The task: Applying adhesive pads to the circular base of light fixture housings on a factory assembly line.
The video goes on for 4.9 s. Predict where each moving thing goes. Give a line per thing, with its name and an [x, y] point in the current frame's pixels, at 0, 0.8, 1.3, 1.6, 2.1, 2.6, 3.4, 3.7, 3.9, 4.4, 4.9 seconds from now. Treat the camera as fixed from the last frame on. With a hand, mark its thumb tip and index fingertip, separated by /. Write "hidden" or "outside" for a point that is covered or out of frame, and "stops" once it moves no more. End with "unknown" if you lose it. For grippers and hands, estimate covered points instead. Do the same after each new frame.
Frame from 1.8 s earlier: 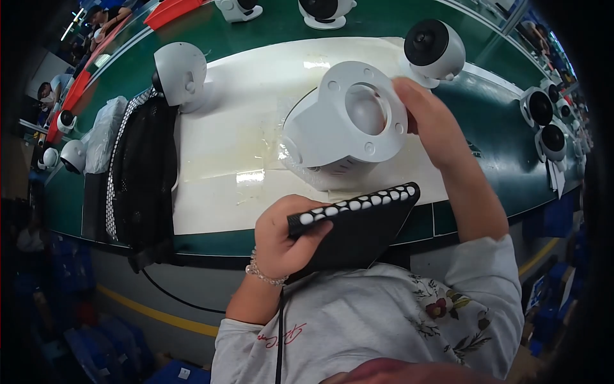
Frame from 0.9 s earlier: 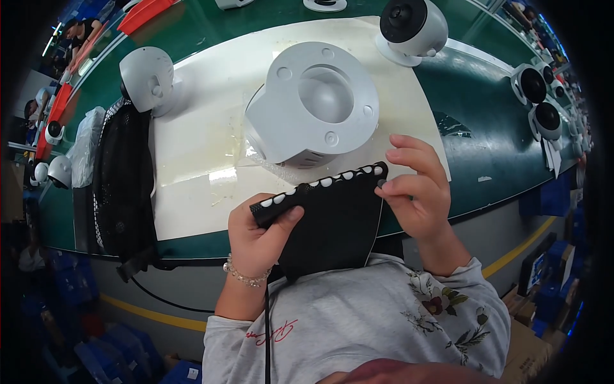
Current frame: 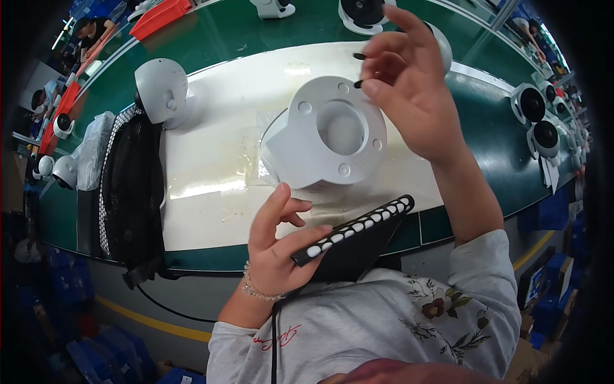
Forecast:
white round fixture housing: [324, 134] [322, 142] [307, 150] [322, 141] [322, 141] [322, 141] [322, 141] [322, 141] [322, 141] [297, 63] outside
black adhesive pad sheet: [353, 242] [350, 233] [349, 236] [347, 237] [343, 242] [338, 240] [345, 235] [345, 236] [343, 236] [349, 234] [353, 241]
small black round pad: [359, 84] [341, 87] [343, 89] [344, 91] [344, 91] [344, 91] [344, 91] [344, 91] [344, 91] hidden hidden
small black round pad: [360, 56] [328, 90] [306, 116] [307, 110] [307, 110] [307, 110] [307, 110] [307, 110] [307, 110] [292, 31] hidden
small black round pad: hidden hidden [294, 88] [352, 160] [347, 175] [340, 182] [340, 182] [340, 182] [340, 182] [309, 95] hidden
small black round pad: hidden hidden hidden hidden hidden hidden [375, 151] [373, 153] [373, 153] [359, 89] hidden
left hand: [323, 234]/[324, 221] [315, 235]/[323, 218] [315, 239]/[323, 218] [313, 236]/[323, 214] [321, 225]/[318, 211] [323, 222]/[311, 222] [320, 221]/[311, 200] [318, 225]/[311, 219] [314, 226]/[306, 221] [322, 243]/[314, 230] [315, 254]/[316, 240]
right hand: [375, 93]/[386, 14] [355, 94]/[349, 13] [339, 131]/[303, 83] [357, 162]/[355, 150] [362, 203]/[354, 173] [359, 214]/[360, 203] [385, 166]/[383, 150] [394, 172]/[391, 143] [381, 113]/[365, 76] [307, 31]/[301, 32] [300, 45]/[303, 40]

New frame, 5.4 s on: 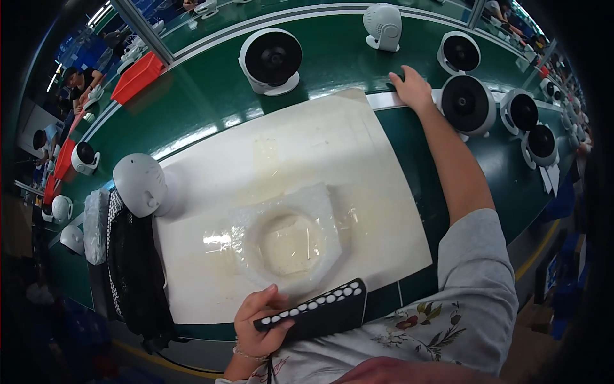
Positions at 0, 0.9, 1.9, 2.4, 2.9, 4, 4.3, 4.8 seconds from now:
white round fixture housing: [384, 26] [385, 144] [277, 261] stops
black adhesive pad sheet: [319, 311] [326, 314] [295, 328] [296, 328] [293, 335] [321, 318] stops
small black round pad: hidden hidden hidden hidden hidden [282, 210] [273, 226] [261, 247]
small black round pad: hidden hidden hidden hidden hidden [304, 183] [271, 199] [232, 219]
left hand: [294, 321]/[282, 313] [302, 311]/[293, 304] [264, 333]/[258, 321] [268, 331]/[252, 323] [272, 331]/[260, 332] [298, 313]/[286, 305] [302, 310]/[291, 304] [307, 307]/[294, 298]
right hand: [389, 76]/[403, 66] [417, 101]/[431, 106] [339, 328]/[313, 294] [330, 311]/[317, 298] [319, 323]/[305, 338] [324, 231]/[283, 205] [334, 262]/[266, 276] [285, 248]/[235, 228]

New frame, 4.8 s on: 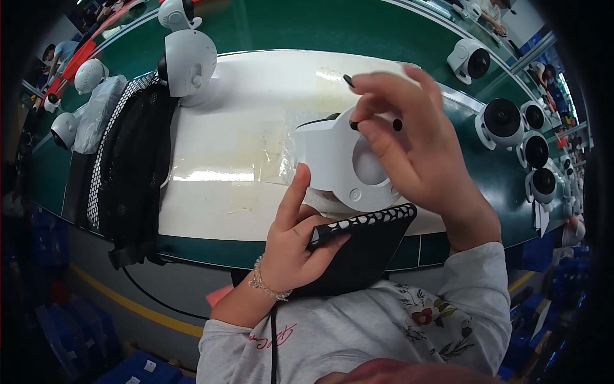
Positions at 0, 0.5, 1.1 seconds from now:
small black round pad: [348, 81] [372, 182] [355, 197]
right hand: [379, 132]/[360, 83] [381, 184]/[384, 174] [371, 193]/[372, 188]

